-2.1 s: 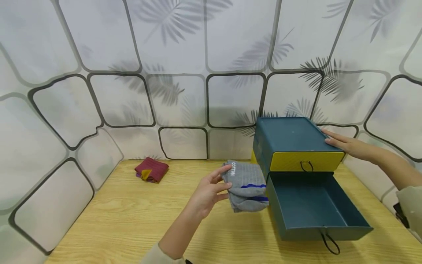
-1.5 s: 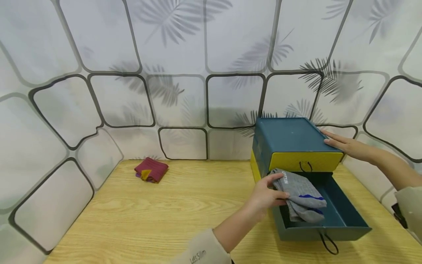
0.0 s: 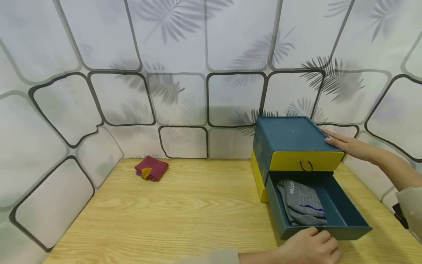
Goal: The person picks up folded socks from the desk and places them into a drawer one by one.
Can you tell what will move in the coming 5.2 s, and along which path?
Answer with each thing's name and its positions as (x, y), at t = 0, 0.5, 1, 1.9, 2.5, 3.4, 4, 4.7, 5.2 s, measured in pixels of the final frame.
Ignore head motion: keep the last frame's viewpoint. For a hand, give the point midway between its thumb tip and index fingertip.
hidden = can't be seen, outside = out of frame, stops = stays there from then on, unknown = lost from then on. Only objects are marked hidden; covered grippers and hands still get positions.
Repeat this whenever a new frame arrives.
teal drawer with loop handle: (315, 208) (316, 208) (315, 207) (309, 195) (305, 189) (299, 179) stops
left hand: (338, 260) (337, 254) (337, 258) (319, 216) (310, 204) (300, 189) (293, 200) (293, 201) (301, 214)

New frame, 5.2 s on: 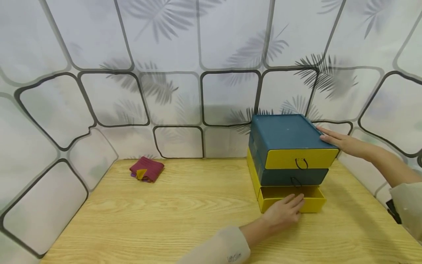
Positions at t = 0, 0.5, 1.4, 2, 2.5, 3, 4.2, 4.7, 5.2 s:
maroon folded socks with yellow patch: (148, 169) (148, 169) (148, 169) (148, 169) (148, 169) (147, 167) (164, 181) stops
yellow drawer with loop handle: (291, 200) (295, 207) (304, 220) stops
left hand: (297, 212) (303, 227) outside (299, 232) (190, 165) (154, 173) (164, 190) (157, 184) (154, 178)

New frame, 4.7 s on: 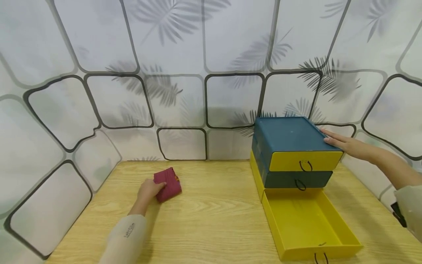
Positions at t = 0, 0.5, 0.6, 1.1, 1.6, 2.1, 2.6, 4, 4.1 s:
maroon folded socks with yellow patch: (167, 184) (168, 183) (169, 183) (171, 184) (178, 183) (198, 183) (223, 194) (301, 215) (301, 215)
left hand: (160, 186) (157, 179) (160, 181) (163, 183) (170, 181) (189, 180) (214, 190) (290, 208) (292, 208)

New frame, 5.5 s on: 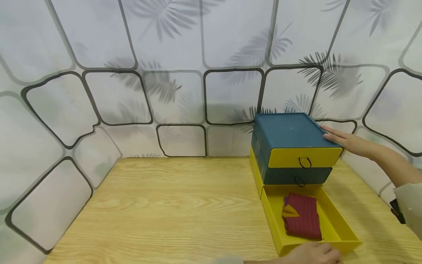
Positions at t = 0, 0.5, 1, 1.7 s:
yellow drawer with loop handle: (308, 219) (308, 219) (303, 215) (298, 206)

